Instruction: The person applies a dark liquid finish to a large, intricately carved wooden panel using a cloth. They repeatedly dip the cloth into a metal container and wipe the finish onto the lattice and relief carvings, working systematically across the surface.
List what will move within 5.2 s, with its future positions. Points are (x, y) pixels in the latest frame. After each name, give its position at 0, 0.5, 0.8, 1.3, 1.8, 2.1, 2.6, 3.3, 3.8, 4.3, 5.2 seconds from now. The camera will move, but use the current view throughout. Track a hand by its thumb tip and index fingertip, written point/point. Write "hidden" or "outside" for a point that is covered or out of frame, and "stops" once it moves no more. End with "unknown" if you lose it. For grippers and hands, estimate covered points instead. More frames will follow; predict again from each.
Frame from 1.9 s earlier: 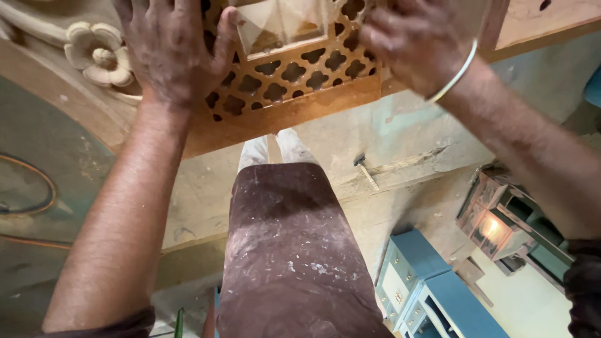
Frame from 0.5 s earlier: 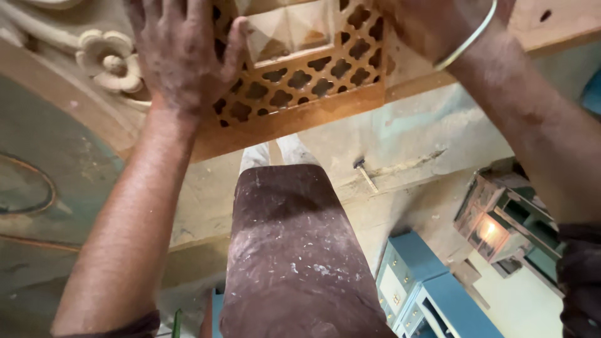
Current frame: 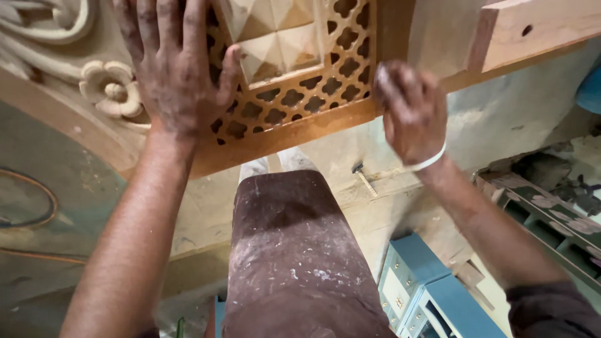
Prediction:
stain-soaked striped cloth: (386, 83) (384, 125) (383, 147) (396, 170) (366, 168) (508, 32) hidden hidden hidden outside outside
left hand: (232, 41)/outside (233, 43)/outside (224, 50)/outside (231, 90)/(186, 31) (263, 107)/(245, 34) outside unknown
right hand: (386, 90)/(381, 71) (414, 29)/outside (392, 167)/(387, 145) (424, 189)/(403, 140) (381, 206)/(386, 131) (533, 93)/outside unknown

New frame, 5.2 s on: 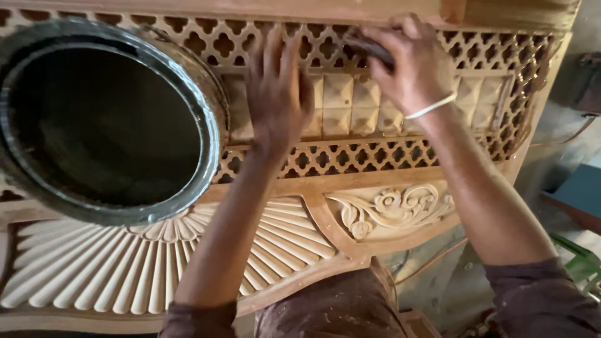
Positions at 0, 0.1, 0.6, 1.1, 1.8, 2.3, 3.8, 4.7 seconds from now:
stain-soaked striped cloth: (370, 47) (352, 39) (373, 45) (359, 36) (389, 43) (360, 31) (409, 43) (407, 43)
left hand: (301, 70)/(290, 39) (308, 48)/(292, 7) (313, 46)/(300, 10) (315, 64)/(291, 23) (307, 50)/(272, 29) (304, 56)/(276, 33) (317, 64)/(290, 35) (318, 61)/(291, 33)
right hand: (373, 58)/(373, 32) (362, 57)/(360, 28) (372, 59)/(368, 31) (374, 57)/(364, 27) (386, 59)/(380, 32) (358, 25)/(370, 20) (408, 53)/(410, 29) (412, 59)/(413, 34)

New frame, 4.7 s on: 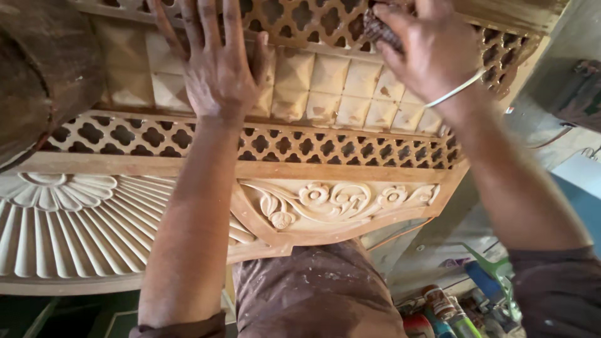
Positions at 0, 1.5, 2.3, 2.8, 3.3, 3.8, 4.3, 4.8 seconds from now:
stain-soaked striped cloth: (381, 27) (416, 20) (428, 33) (477, 41) (414, 28) (425, 44) (449, 53) (490, 57)
right hand: (385, 50)/(390, 17) (418, 14)/(435, 19) (423, 48)/(440, 20) (455, 41)/(465, 23) (414, 43)/(431, 26) (430, 69)/(424, 45) (439, 75)/(452, 44) (469, 70)/(469, 42)

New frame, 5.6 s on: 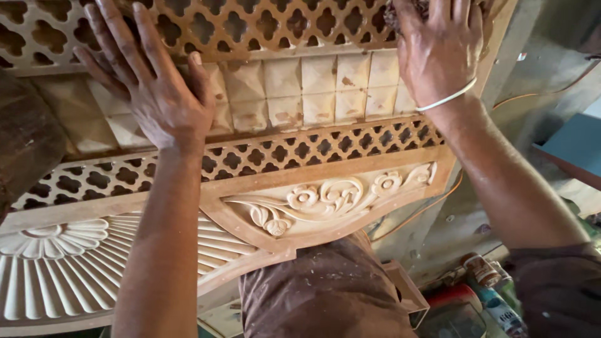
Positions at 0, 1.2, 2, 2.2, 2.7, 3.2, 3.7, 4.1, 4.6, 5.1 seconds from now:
stain-soaked striped cloth: (402, 14) (428, 14) outside outside (111, 103) (470, 20) outside outside outside outside
left hand: (184, 45)/(131, 2) (221, 43)/outside (230, 41)/(213, 8) (230, 79)/(209, 33) (283, 181)/(266, 141) (283, 55)/outside (278, 1)/outside (273, 0)/outside (265, 3)/outside (260, 9)/outside
right hand: (410, 34)/outside outside outside outside (179, 87)/(126, 55) (457, 25)/outside (406, 14)/outside (419, 2)/outside outside outside

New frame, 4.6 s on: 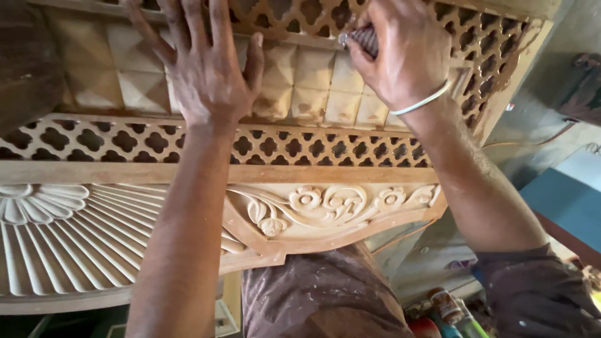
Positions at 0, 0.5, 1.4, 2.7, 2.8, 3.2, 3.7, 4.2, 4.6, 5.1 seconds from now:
stain-soaked striped cloth: (361, 39) (328, 29) hidden (307, 24) (301, 27) (293, 16) (314, 43) (266, 31) (270, 33) (314, 20)
left hand: (254, 35)/outside (248, 39)/outside (252, 39)/outside (246, 39)/outside (245, 36)/outside (243, 36)/outside (217, 20)/outside outside outside (183, 4)/outside
right hand: (362, 43)/(384, 29) (327, 39)/(342, 19) unknown

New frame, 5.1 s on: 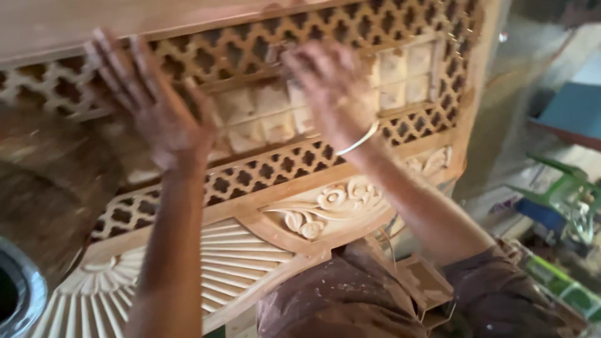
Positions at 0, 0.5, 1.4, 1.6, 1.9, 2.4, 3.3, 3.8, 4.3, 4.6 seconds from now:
stain-soaked striped cloth: (286, 54) (429, 33) (449, 24) (420, 19) (433, 19) (456, 20) (429, 35) (415, 44) (405, 48) (448, 27)
left hand: (180, 85)/(132, 47) (217, 83)/(176, 42) (321, 77)/(297, 35) (323, 78)/(300, 37) (320, 78)/(291, 38) stops
right hand: (320, 79)/(296, 59) (426, 53)/(430, 30) (432, 33)/(441, 18) (408, 31)/outside unknown

